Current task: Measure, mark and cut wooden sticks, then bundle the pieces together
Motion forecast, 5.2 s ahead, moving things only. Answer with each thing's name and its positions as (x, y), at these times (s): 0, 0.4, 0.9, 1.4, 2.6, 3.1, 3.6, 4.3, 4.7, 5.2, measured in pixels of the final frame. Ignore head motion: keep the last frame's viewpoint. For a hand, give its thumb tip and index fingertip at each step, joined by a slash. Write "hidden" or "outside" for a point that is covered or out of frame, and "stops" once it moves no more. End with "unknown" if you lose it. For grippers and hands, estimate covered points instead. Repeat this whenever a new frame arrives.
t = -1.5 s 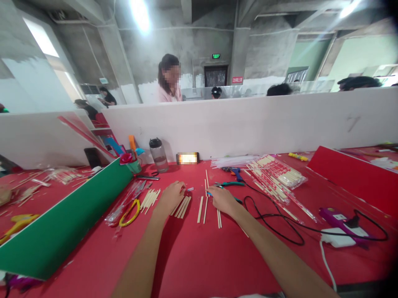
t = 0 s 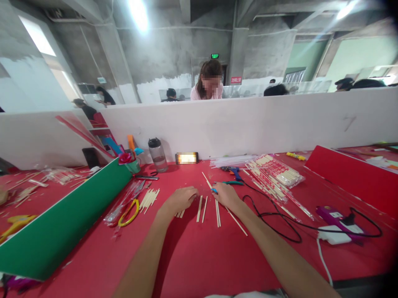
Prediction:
blue pen: (214, 190) (212, 190) (213, 190) (213, 190) (220, 185) (214, 187) stops
long wooden stick: (208, 182) (203, 186) (202, 187) (200, 185) (206, 179) (199, 179) (202, 180) (203, 176) stops
left hand: (194, 195)/(196, 199) (197, 196)/(199, 198) (202, 203)/(204, 199) (203, 207)/(204, 201) (205, 202)/(205, 195) (203, 183)/(202, 183) (204, 185)/(203, 184) (206, 188)/(205, 188) stops
right hand: (214, 193)/(214, 193) (214, 194)/(212, 189) (214, 193)/(214, 192) (214, 192)/(214, 192) (209, 186)/(211, 186) (203, 190)/(204, 190) (205, 190)/(206, 190) (204, 193)/(206, 193) stops

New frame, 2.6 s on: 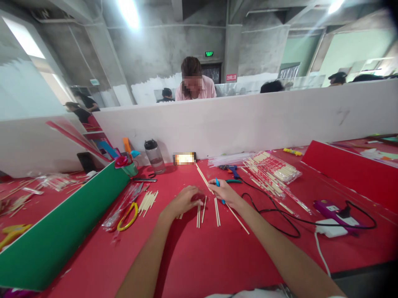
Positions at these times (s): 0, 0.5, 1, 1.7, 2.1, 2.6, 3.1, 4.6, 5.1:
blue pen: (218, 184) (212, 187) (216, 186) (214, 187) (214, 187) (214, 187) (216, 185) (212, 191) (218, 180)
long wooden stick: (204, 179) (197, 180) (200, 181) (201, 177) (202, 177) (201, 177) (203, 175) (212, 190) (213, 192)
short wooden stick: hidden (199, 185) (200, 184) (202, 186) (202, 186) (201, 186) (197, 188) (193, 199) (193, 199)
left hand: (204, 202)/(204, 195) (201, 183)/(200, 183) (202, 185)/(201, 184) (204, 188)/(203, 188) (204, 188)/(204, 188) (204, 189)/(203, 189) (198, 188)/(199, 188) (187, 190)/(187, 190) (187, 191)/(187, 192)
right hand: (207, 185)/(209, 186) (201, 190)/(202, 190) (203, 190)/(204, 190) (203, 193)/(204, 193) (202, 194)/(204, 193) (203, 195)/(204, 193) (204, 191)/(207, 190) (211, 195)/(209, 190) (217, 184)/(213, 184)

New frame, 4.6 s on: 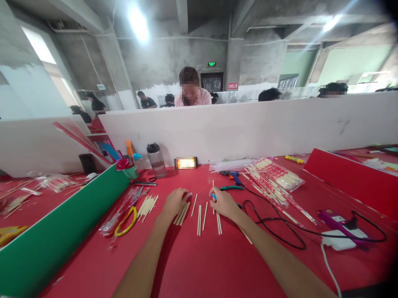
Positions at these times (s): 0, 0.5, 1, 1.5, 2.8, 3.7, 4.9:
blue pen: (214, 197) (220, 186) (214, 187) (216, 192) (213, 194) (228, 189) (242, 195)
clear pen cap: hidden (190, 196) (191, 194) (195, 190) (201, 194) hidden hidden
left hand: (188, 195)/(188, 195) (188, 196)/(188, 197) (191, 195)/(189, 196) (193, 192)/(193, 193) (202, 194)/(201, 195) (194, 198)/(195, 196) (195, 201)/(193, 202)
right hand: (213, 201)/(211, 196) (219, 190)/(215, 190) (216, 189)/(213, 191) (214, 193)/(212, 192) (212, 193)/(210, 194) (230, 191)/(233, 192) (210, 202)/(213, 200)

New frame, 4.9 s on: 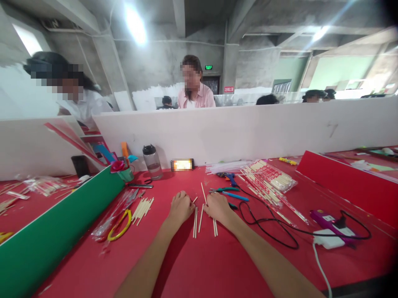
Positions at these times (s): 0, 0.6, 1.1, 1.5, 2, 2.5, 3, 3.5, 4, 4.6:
long wooden stick: (204, 195) (199, 189) (203, 182) (205, 183) (199, 187) (199, 186) (199, 188) (198, 190) stops
short wooden stick: (194, 201) (189, 189) (193, 192) (194, 193) (199, 197) (200, 197) (200, 199) stops
left hand: (191, 203)/(189, 205) (188, 193)/(188, 195) (191, 192)/(191, 195) (196, 192)/(196, 192) (201, 195)/(199, 197) (203, 196)/(199, 197) stops
right hand: (206, 204)/(209, 202) (209, 199)/(210, 198) (208, 194)/(207, 195) (204, 195)/(204, 197) (201, 199)/(200, 198) (201, 199)/(200, 199) (201, 200)/(201, 200) (200, 202)/(200, 202) stops

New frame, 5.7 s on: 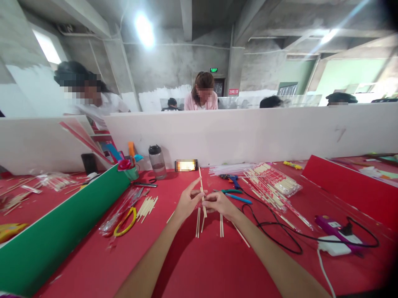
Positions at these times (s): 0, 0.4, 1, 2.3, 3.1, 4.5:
green-handled cutting pliers: (232, 192) (232, 192) (232, 192) (232, 192) (232, 192) (225, 187)
right hand: (204, 204)/(203, 206) (202, 205)/(202, 206) (200, 205)/(202, 206) (201, 204)/(206, 196) (206, 197)/(208, 192) (223, 186)/(220, 181)

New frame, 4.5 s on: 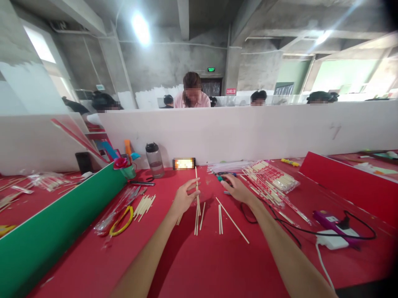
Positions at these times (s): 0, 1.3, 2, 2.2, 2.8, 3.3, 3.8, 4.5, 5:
long wooden stick: (198, 190) (203, 195) (202, 196) (202, 195) (203, 194) (208, 179) (206, 183) (197, 193) (197, 192)
short wooden stick: (198, 203) (200, 211) (199, 211) (198, 211) (198, 210) (190, 217) stops
green-handled cutting pliers: (224, 182) (220, 198) (215, 197) (214, 197) (214, 195) (221, 187) (218, 189) (210, 194) (212, 195)
left hand: (202, 191)/(200, 179) (206, 198)/(206, 185) (207, 200)/(207, 189) (206, 200)/(207, 188) (205, 197)/(205, 184) (196, 203)/(198, 194) (194, 192)/(197, 190) (200, 194)/(203, 184) (199, 195)/(203, 185)
right hand: (222, 182)/(219, 178) (220, 200)/(215, 199) (217, 203)/(212, 198) (216, 203)/(211, 197) (216, 201)/(211, 195) (222, 187)/(218, 187) (220, 188)/(215, 190) (211, 200)/(205, 193) (209, 199)/(206, 195)

